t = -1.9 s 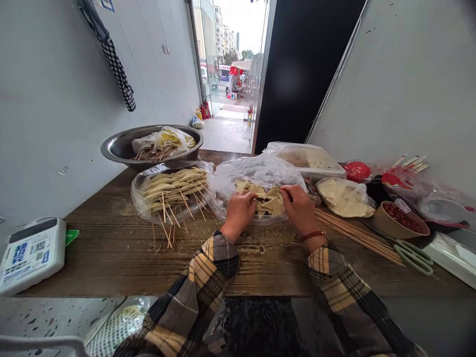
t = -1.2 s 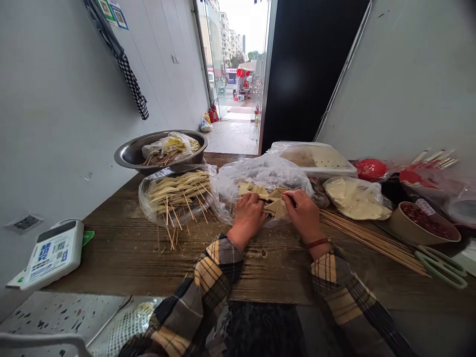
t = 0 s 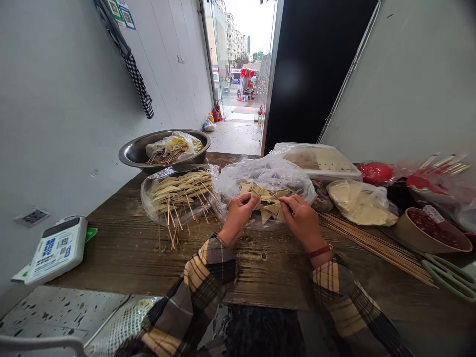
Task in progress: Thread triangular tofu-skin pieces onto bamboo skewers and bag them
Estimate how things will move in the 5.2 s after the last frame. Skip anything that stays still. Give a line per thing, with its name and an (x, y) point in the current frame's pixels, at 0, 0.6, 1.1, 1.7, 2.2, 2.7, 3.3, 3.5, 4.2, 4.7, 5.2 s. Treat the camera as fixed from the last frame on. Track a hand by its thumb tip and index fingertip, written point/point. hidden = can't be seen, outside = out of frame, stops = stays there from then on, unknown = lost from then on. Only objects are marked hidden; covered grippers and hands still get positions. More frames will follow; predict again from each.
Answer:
bamboo skewer: (272, 198) (264, 204) (264, 201) (264, 202) (264, 201) (265, 203) (268, 205) hidden hidden hidden (264, 206)
triangular tofu-skin piece: (257, 199) (258, 195) (258, 197) (259, 197) (259, 197) (262, 198) (265, 199) (266, 199) (265, 201) (264, 201) (261, 197)
left hand: (260, 197)/(260, 206) (256, 195)/(257, 190) (256, 198)/(256, 194) (257, 198)/(258, 194) (257, 198)/(258, 194) (262, 198)/(260, 194) (265, 198)/(263, 193) (265, 198)/(270, 195) (261, 196)/(268, 196) (267, 198)/(274, 198) (261, 194)/(269, 195)
right hand: (281, 204)/(277, 200) (271, 213)/(264, 206) (272, 213)/(264, 200) (272, 213)/(264, 200) (273, 212)/(264, 200) (273, 212)/(264, 203) (271, 208)/(265, 208) stops

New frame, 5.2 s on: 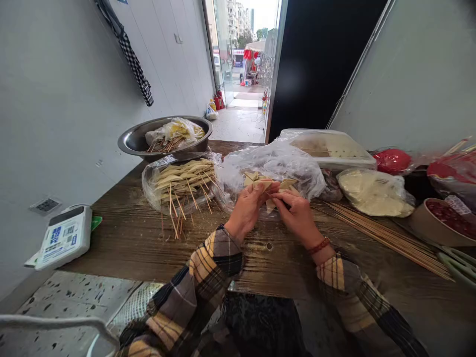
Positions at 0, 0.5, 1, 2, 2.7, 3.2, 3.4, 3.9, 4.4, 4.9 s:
bamboo skewer: (269, 195) (280, 169) (277, 170) (269, 195) stops
triangular tofu-skin piece: (266, 185) (287, 179) (286, 181) (271, 196) stops
left hand: (266, 183)/(274, 184) (275, 197)/(278, 191) (276, 204)/(284, 196) (242, 177)/(247, 174) (241, 177)/(245, 174) (245, 178)/(247, 174) (247, 178)/(248, 174) (250, 178)/(251, 175) (252, 178)/(254, 176) (253, 179)/(255, 177)
right hand: (275, 199)/(268, 199) (293, 187)/(287, 187) (291, 188)/(284, 187) (280, 202)/(273, 200) (280, 203)/(273, 201) (282, 203)/(275, 202) (280, 204)/(273, 204) stops

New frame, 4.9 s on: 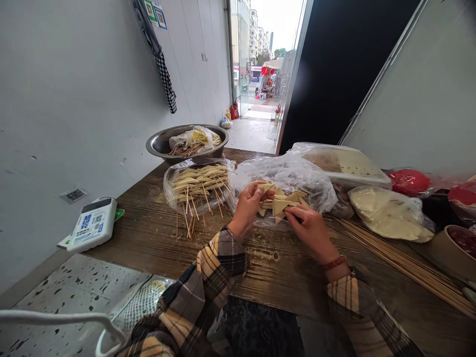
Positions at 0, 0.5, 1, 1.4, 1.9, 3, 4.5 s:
triangular tofu-skin piece: (266, 187) (266, 188) (264, 187) (264, 188) (265, 188) (266, 190) (272, 200)

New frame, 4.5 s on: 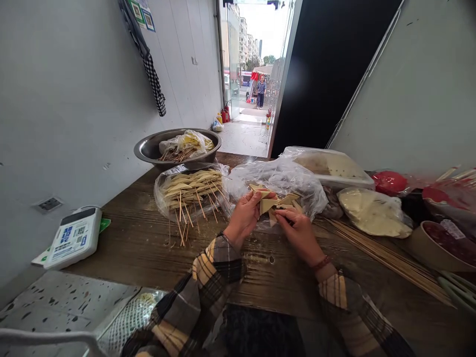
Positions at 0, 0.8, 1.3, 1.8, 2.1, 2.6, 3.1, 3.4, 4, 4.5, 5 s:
bamboo skewer: (272, 208) (276, 206) (293, 186) (291, 185) (291, 184) (278, 203) (276, 209) (274, 209) stops
triangular tofu-skin piece: (275, 212) (278, 209) (299, 196) (297, 196) (298, 196) (284, 208) (282, 213) (280, 213) (281, 215) (279, 215) (277, 216)
triangular tofu-skin piece: (267, 204) (272, 198) (293, 186) (291, 186) (292, 186) (274, 200) (272, 206) (271, 206) (272, 209) stops
triangular tofu-skin piece: hidden hidden hidden hidden (259, 197) (256, 189) (249, 190) (248, 190) (250, 189) stops
left hand: (263, 192)/(269, 192) (267, 192)/(271, 190) (261, 198)/(263, 200) (257, 215)/(262, 209) (261, 205)/(261, 205) (255, 190)/(252, 189) (247, 189)/(247, 182) (245, 189)/(246, 184) (249, 187)/(247, 182) (253, 188)/(249, 184) (250, 186)/(252, 185)
right hand: (276, 215)/(271, 215) (282, 212)/(278, 216) (302, 203)/(297, 206) (302, 202)/(296, 205) (302, 202)/(297, 205) (288, 213)/(285, 218) (287, 218)/(284, 222) (285, 219)/(283, 222) (286, 220)/(284, 226) (283, 220)/(281, 227) (282, 220)/(279, 225)

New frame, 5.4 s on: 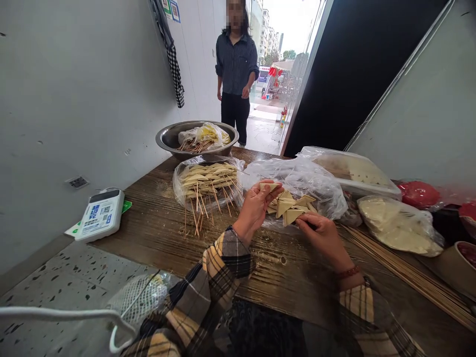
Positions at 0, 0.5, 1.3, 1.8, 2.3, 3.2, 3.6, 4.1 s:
bamboo skewer: (288, 210) (287, 210) (287, 210) (287, 210) (289, 212) (284, 211) (296, 207) (261, 176)
triangular tofu-skin piece: (292, 215) (292, 215) (291, 215) (289, 214) (290, 215) (286, 214) (299, 219) (261, 173)
triangular tofu-skin piece: (284, 206) (284, 206) (284, 205) (283, 205) (283, 206) (280, 206) (295, 199) (251, 165)
triangular tofu-skin piece: (271, 186) (272, 188) (275, 191) (274, 192) (277, 194) (272, 199) (279, 183) (240, 159)
left hand: (272, 184)/(273, 184) (275, 185)/(277, 186) (279, 188)/(281, 188) (280, 189)/(281, 188) (282, 190)/(287, 189) (269, 185)/(272, 186) (268, 184)/(273, 187) (223, 171)/(231, 171)
right hand: (297, 221)/(293, 226) (297, 220)/(293, 226) (296, 219)/(294, 226) (294, 219)/(290, 224) (295, 219)/(291, 225) (295, 223)/(291, 222) (311, 219)/(307, 215) (282, 188)/(278, 189)

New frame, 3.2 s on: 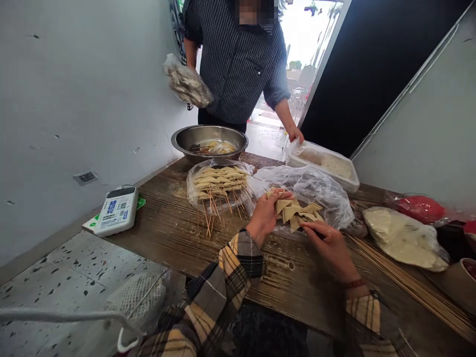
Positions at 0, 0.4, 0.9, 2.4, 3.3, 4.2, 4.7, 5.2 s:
bamboo skewer: (294, 216) (306, 213) (277, 181) hidden hidden hidden hidden hidden
triangular tofu-skin piece: (296, 220) (309, 225) (277, 179) hidden hidden hidden hidden hidden
triangular tofu-skin piece: (290, 211) (306, 206) (269, 171) hidden hidden hidden hidden hidden
triangular tofu-skin piece: (283, 204) (291, 189) (258, 164) hidden hidden hidden hidden hidden
clear plastic bag of tofu skewers: (219, 183) (219, 183) (219, 183) (219, 189) (213, 195) (226, 195) stops
left hand: (281, 191)/(283, 191) (281, 189)/(285, 193) (246, 175)/(250, 175) (206, 162)/(206, 170) (201, 178)/(206, 181) (200, 164)/(205, 171) (197, 176)/(201, 175) (196, 205)/(194, 192)
right hand: (305, 229)/(300, 228) (322, 226)/(317, 222) (297, 194)/(291, 195) (240, 192)/(237, 197) unknown

